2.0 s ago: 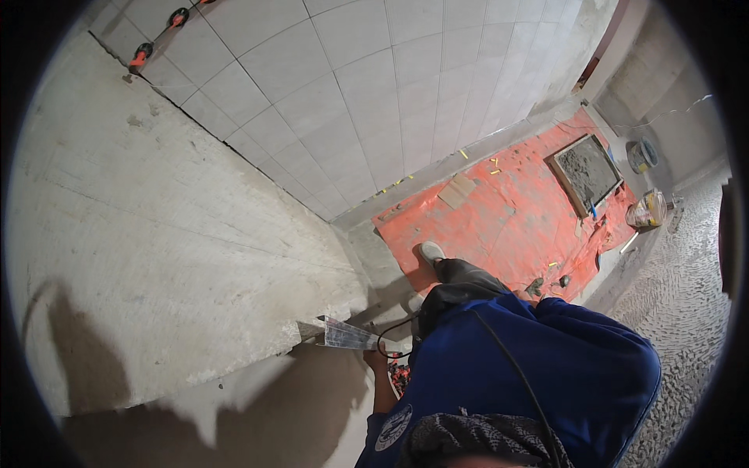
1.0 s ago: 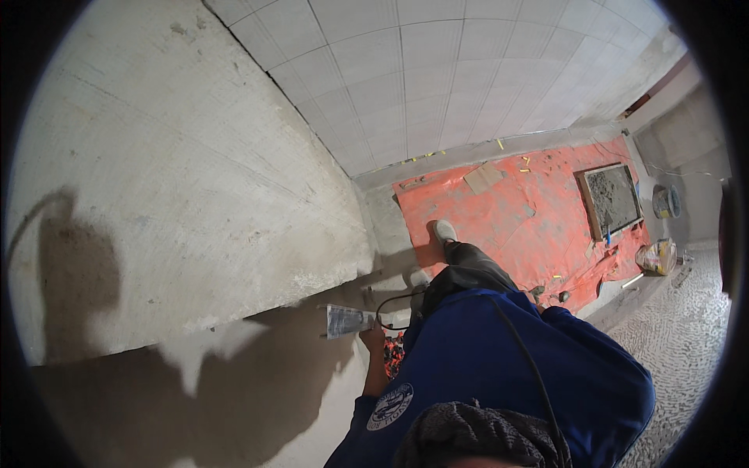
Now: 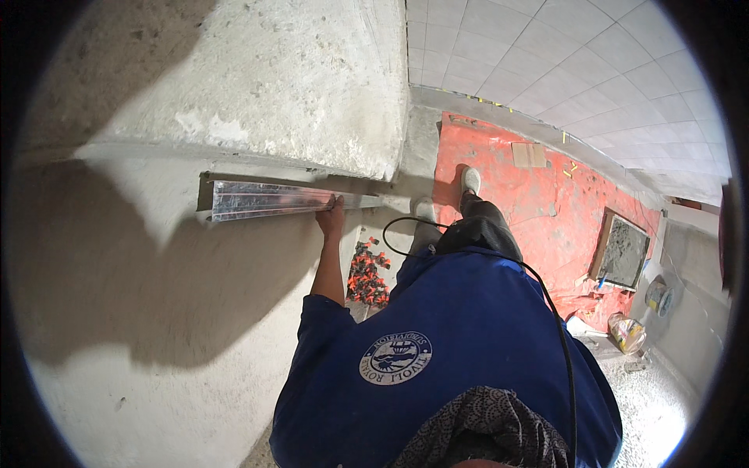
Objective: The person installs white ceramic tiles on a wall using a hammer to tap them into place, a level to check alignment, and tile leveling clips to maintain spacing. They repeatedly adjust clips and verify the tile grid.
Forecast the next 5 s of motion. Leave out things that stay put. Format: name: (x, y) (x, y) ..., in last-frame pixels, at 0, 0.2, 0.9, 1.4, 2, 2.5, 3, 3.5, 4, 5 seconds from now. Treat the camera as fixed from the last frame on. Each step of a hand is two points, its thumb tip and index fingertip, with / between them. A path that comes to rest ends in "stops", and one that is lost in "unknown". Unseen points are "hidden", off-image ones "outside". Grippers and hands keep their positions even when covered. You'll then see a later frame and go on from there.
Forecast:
orange and black tile leveling clip: hidden hidden hidden hidden (561, 226) (558, 165) (593, 159) (594, 147) (592, 139) (606, 167)
handful of orange and black leveling clips: hidden hidden hidden hidden hidden hidden hidden hidden (550, 126) (583, 148)
left hand: (341, 197)/(329, 195) (340, 194)/(332, 193) (334, 194)/(327, 192) (332, 211)/(320, 212) (395, 213)/(390, 221) (515, 157)/(522, 161) (564, 134)/(580, 139) (565, 122)/(576, 134) (552, 116)/(564, 127) (576, 117)/(590, 141)

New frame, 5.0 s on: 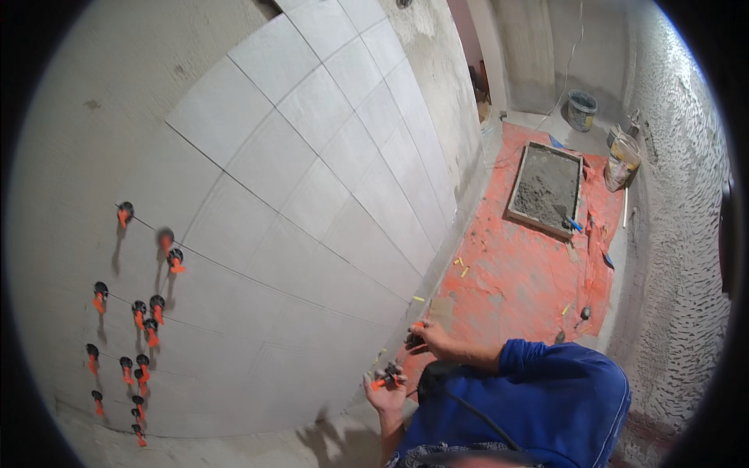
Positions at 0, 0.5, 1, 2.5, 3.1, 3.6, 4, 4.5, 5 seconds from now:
orange and black tile leveling clip: (415, 337) (434, 334) (434, 341) (416, 358) (397, 272) (394, 265) (417, 171) (384, 12) outside
handful of orange and black leveling clips: (386, 378) (385, 378) (410, 385) (401, 384) (374, 294) (368, 273) (388, 189) hidden hidden
left hand: (359, 376)/(379, 374) (363, 376)/(375, 376) (385, 376)/(395, 378) (402, 372)/(403, 370) (394, 292)/(387, 279) (395, 273)/(390, 252) (409, 181)/(398, 165) (295, 14)/(294, 4) outside
right hand: (411, 326)/(410, 332) (433, 329)/(427, 324) (432, 338)/(425, 334) (411, 362)/(407, 360) (406, 274)/(402, 259) (411, 257)/(412, 269) (432, 172)/(427, 163) (399, 12)/(395, 8) outside

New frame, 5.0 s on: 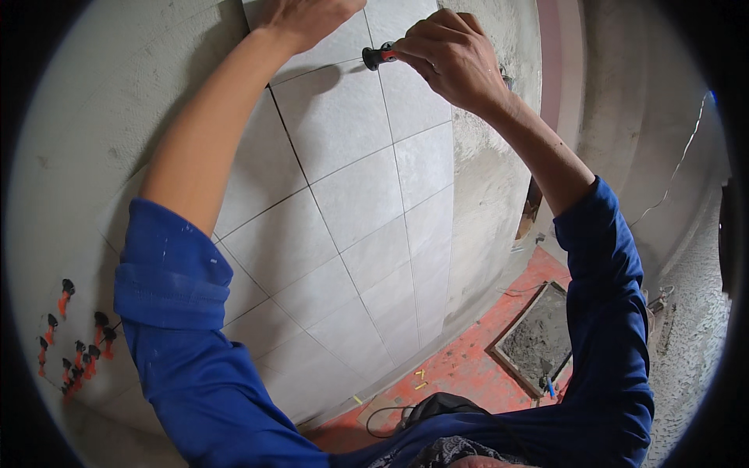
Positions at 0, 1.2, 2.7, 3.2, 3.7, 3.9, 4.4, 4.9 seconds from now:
orange and black tile leveling clip: (378, 56) (367, 55) (364, 57) stops
left hand: (341, 2)/(337, 3) outside (371, 77)/(348, 63) (358, 63)/(354, 59) (353, 55)/(345, 52) (348, 55)/(342, 54) (364, 63)/(342, 62) (358, 64)/(350, 57)
right hand: (401, 53)/(397, 45) (388, 48)/(388, 47) (381, 50)/(377, 52) (381, 47)/(379, 51) (385, 52)/(374, 53) stops

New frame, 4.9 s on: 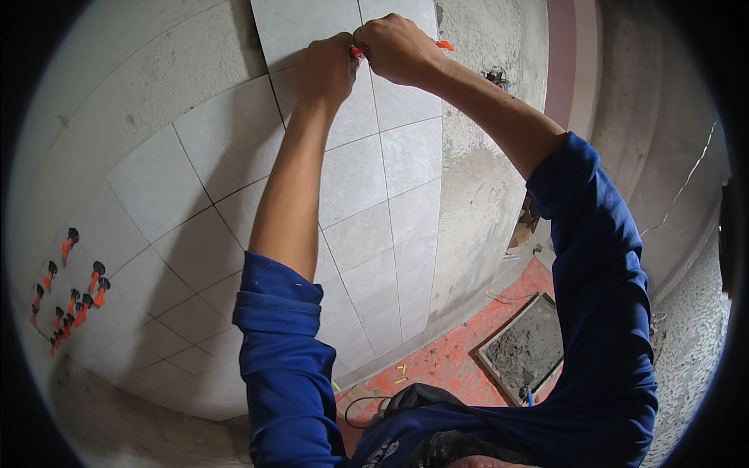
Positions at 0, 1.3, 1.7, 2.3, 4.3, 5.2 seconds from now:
handful of orange and black leveling clips: hidden hidden hidden hidden (306, 267) (223, 93)
left hand: (355, 57)/(348, 51) (360, 55)/(341, 58) (360, 53)/(341, 56) (363, 55)/(344, 52) (321, 249)/(318, 250) (250, 82)/(240, 68)
right hand: (377, 49)/(366, 47) (370, 51)/(367, 50) (373, 52)/(367, 49) (371, 48)/(361, 45) (437, 309)/(436, 306) (431, 297)/(428, 296)

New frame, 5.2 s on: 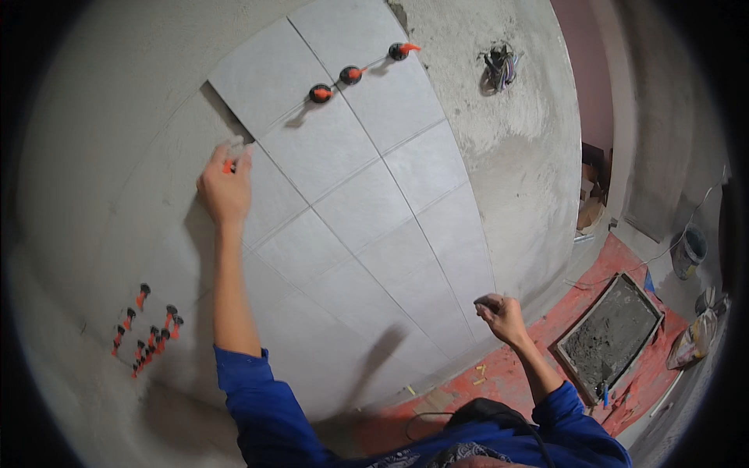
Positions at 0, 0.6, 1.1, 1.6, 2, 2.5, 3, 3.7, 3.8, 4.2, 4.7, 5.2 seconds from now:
handful of orange and black leveling clips: (231, 165) (226, 156) (222, 149) (217, 128) (206, 112) (206, 107) (207, 105) (210, 112) (209, 124) (231, 150) (236, 141) (225, 156)
left hand: (249, 149)/(238, 139) (273, 91)/(283, 65) (237, 131)/(213, 114) (233, 110)/(206, 102) (224, 95)/(201, 95) (223, 94)/(205, 96) (222, 94)/(205, 94) (222, 98)/(205, 95) (221, 105)/(205, 100) (244, 131)/(228, 119) (251, 131)/(232, 112) (254, 146)/(228, 118)
right hand: (479, 305)/(477, 304) (473, 309)/(471, 310) (490, 153)/(491, 147) outside (284, 7)/(280, 8) (286, 6)/(280, 8) (287, 8)/(283, 11) (333, 70)/(328, 55) (331, 71)/(328, 55) (327, 64)/(325, 53) (309, 35)/(315, 32) (377, 155)/(348, 117)

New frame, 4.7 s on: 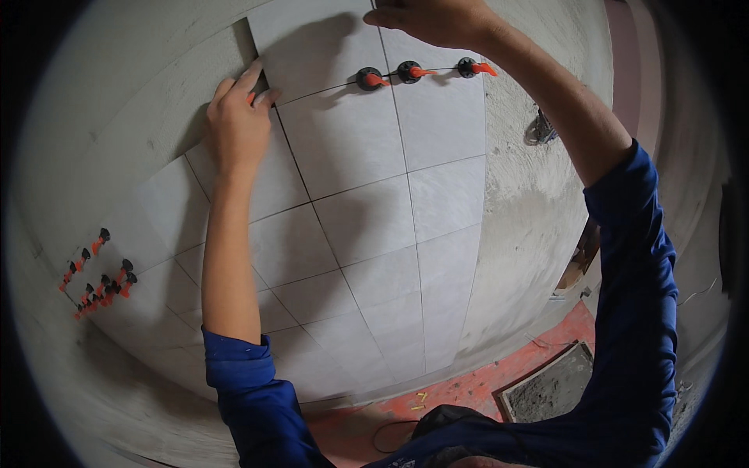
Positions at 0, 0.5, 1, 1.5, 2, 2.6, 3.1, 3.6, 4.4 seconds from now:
handful of orange and black leveling clips: (252, 98) (234, 112) (226, 109) (232, 105) (330, 253) (370, 265) (394, 288) (405, 301) (341, 303)
left hand: (273, 92)/(260, 64) (270, 110)/(252, 69) (264, 111)/(243, 70) (270, 105)/(249, 67) (281, 220)/(308, 192) (374, 264)/(374, 242) (404, 294)/(389, 279) (396, 313)/(400, 286) (328, 315)/(336, 289)
right hand: (387, 9)/(394, 8) (405, 168)/(388, 115) (397, 161)/(381, 100) (398, 161)/(384, 102) (363, 279)/(358, 245) (381, 287)/(379, 266) (428, 297)/(419, 261) (428, 294)/(416, 294) (350, 310)/(359, 307)

